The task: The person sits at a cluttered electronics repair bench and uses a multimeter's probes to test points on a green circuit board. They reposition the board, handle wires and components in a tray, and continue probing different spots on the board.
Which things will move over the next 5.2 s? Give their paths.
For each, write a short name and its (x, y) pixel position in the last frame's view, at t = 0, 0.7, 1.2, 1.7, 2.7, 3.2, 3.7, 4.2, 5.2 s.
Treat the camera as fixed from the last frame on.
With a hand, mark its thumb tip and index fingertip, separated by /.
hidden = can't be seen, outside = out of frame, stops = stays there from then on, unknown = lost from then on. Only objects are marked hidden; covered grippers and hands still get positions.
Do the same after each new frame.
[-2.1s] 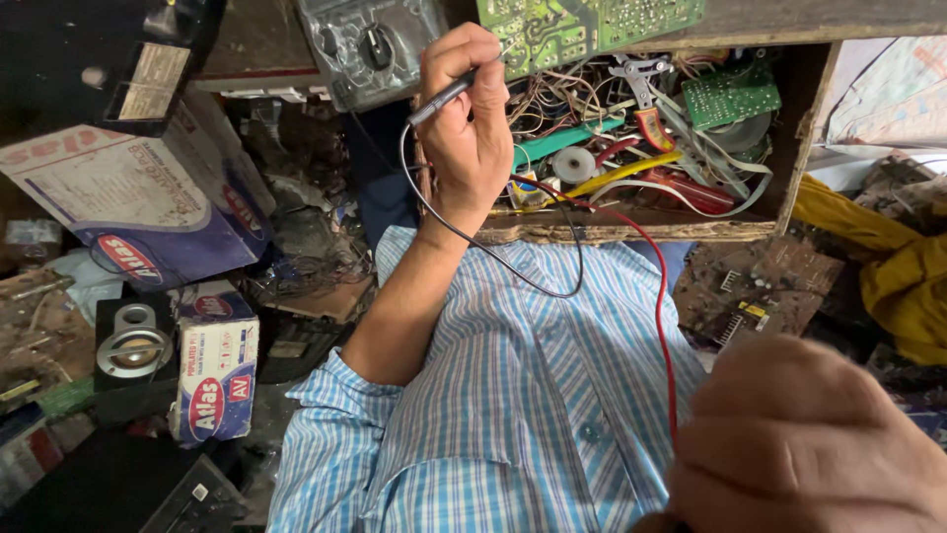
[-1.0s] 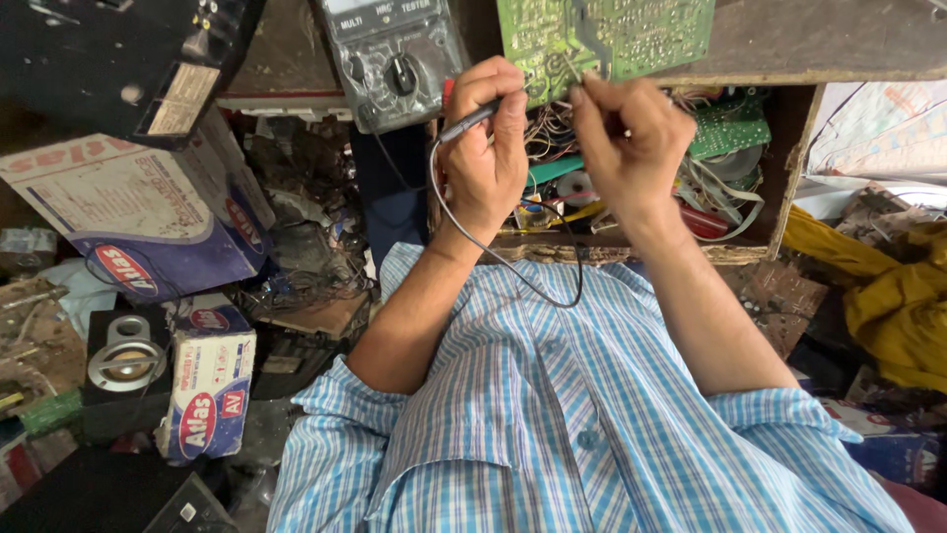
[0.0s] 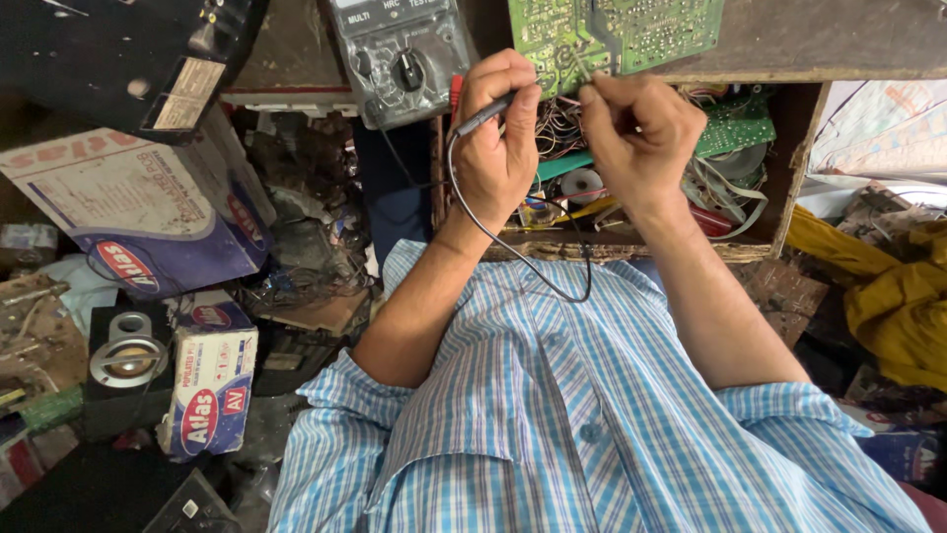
gray test probe with black lead: (490, 111) (492, 112) (493, 112) (499, 153) (517, 167) (520, 169) (540, 180) (534, 188) (526, 180)
test probe with red lead: (595, 89) (585, 90) (601, 90) (600, 94) (618, 73) (611, 77) (600, 82) (589, 101) (586, 108)
left hand: (537, 83)/(528, 72) (541, 83)/(532, 70) (541, 84)/(531, 70) (542, 129)/(524, 114) (551, 160)/(526, 149) (555, 162)/(530, 151) (567, 164)/(543, 153) (563, 170)/(539, 162) (555, 163)/(530, 155)

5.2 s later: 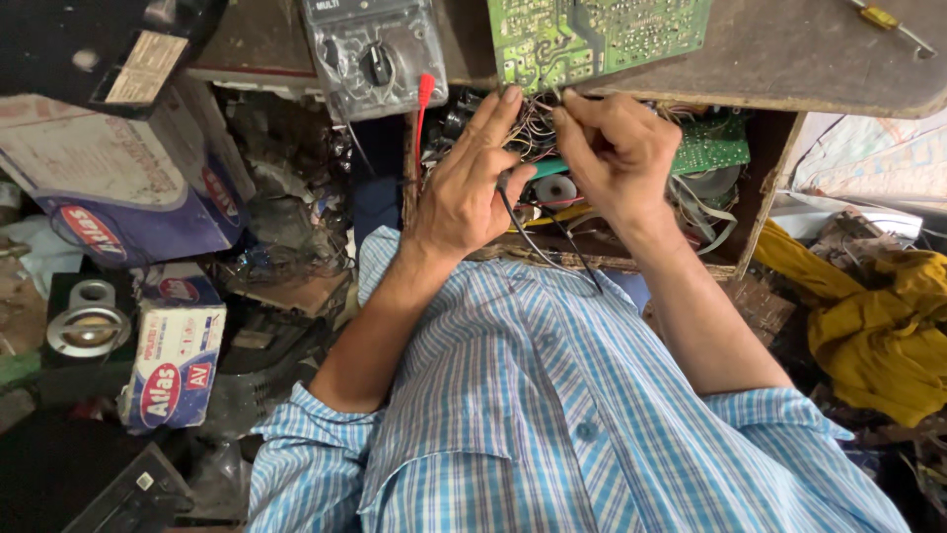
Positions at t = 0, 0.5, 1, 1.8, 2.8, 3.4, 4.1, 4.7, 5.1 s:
large green circuit board: (598, 37) (596, 27) (596, 17) (600, 24) stops
gray test probe with black lead: (503, 181) (492, 165) (494, 147) (504, 155) (506, 154) (507, 141) stops
test probe with red lead: (568, 114) (606, 92) (601, 85) (569, 102) (576, 95) (576, 94) (574, 91) (561, 92) (574, 84)
left hand: (533, 166)/(509, 157) (524, 160)/(504, 147) (520, 124)/(497, 117) (525, 125)/(515, 124) (527, 124)/(518, 120) (530, 109)/(518, 107) stops
right hand: (576, 103)/(585, 95) (609, 87)/(615, 76) (598, 85)/(611, 77) (567, 113)/(575, 95) (577, 102)/(581, 87) (579, 102)/(578, 85) (575, 96)/(578, 82) (562, 102)/(563, 86) (573, 94)/(578, 73)

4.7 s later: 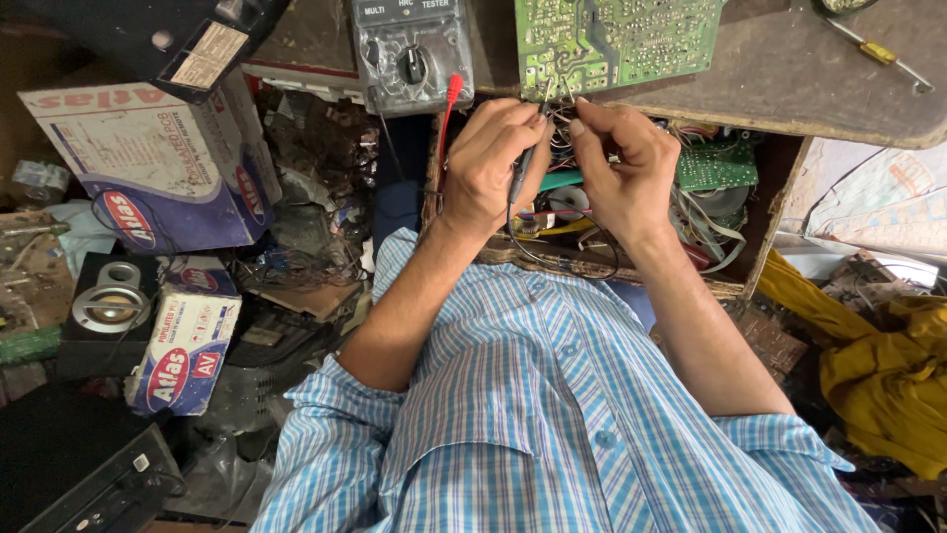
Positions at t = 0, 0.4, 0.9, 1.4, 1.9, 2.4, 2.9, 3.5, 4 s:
large green circuit board: (617, 41) (617, 41) (617, 41) (617, 41) (608, 57) stops
test probe with red lead: (579, 114) (591, 108) (585, 115) (619, 115) (618, 133) (638, 121) (617, 122) (605, 121) (592, 121)
left hand: (548, 129)/(537, 127) (549, 129)/(538, 126) (556, 133)/(543, 130) (549, 133)/(537, 129) (564, 124)/(557, 101) (563, 132)/(558, 115) (562, 131)/(558, 122) stops
right hand: (579, 123)/(580, 108) (590, 116)/(595, 98) (584, 130)/(583, 106) (615, 122)/(623, 102) (616, 131)/(624, 120) (637, 127)/(646, 108) (611, 120)/(618, 120) (602, 119)/(610, 126) (588, 120)/(598, 133)

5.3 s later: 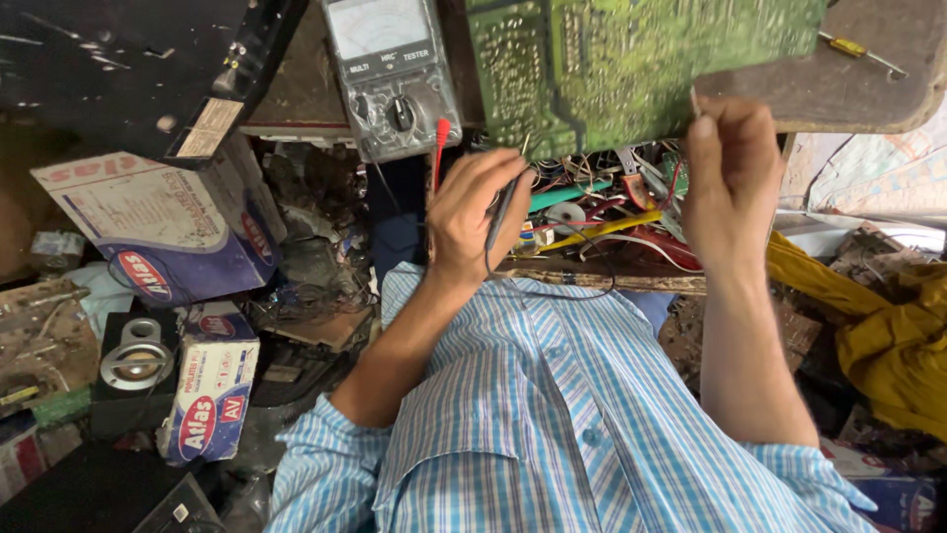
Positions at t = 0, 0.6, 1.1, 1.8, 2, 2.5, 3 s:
gray test probe with black lead: (507, 195) (523, 183) (552, 146) (554, 148) (553, 151) (563, 149) (527, 225)
test probe with red lead: (698, 116) (681, 114) (640, 99) (619, 84) (615, 83) (622, 83) (632, 227)
left hand: (529, 175)/(517, 159) (547, 155)/(542, 136) (576, 117)/(571, 100) (582, 123)/(578, 101) (584, 123)/(580, 102) (594, 124)/(589, 101) (549, 217)/(551, 191)
right hand: (699, 122)/(697, 123) (679, 119)/(685, 110) (628, 91)/(642, 92) (613, 87)/(625, 86) (612, 93)/(623, 93) (619, 92)/(633, 99) (617, 231)/(620, 209)

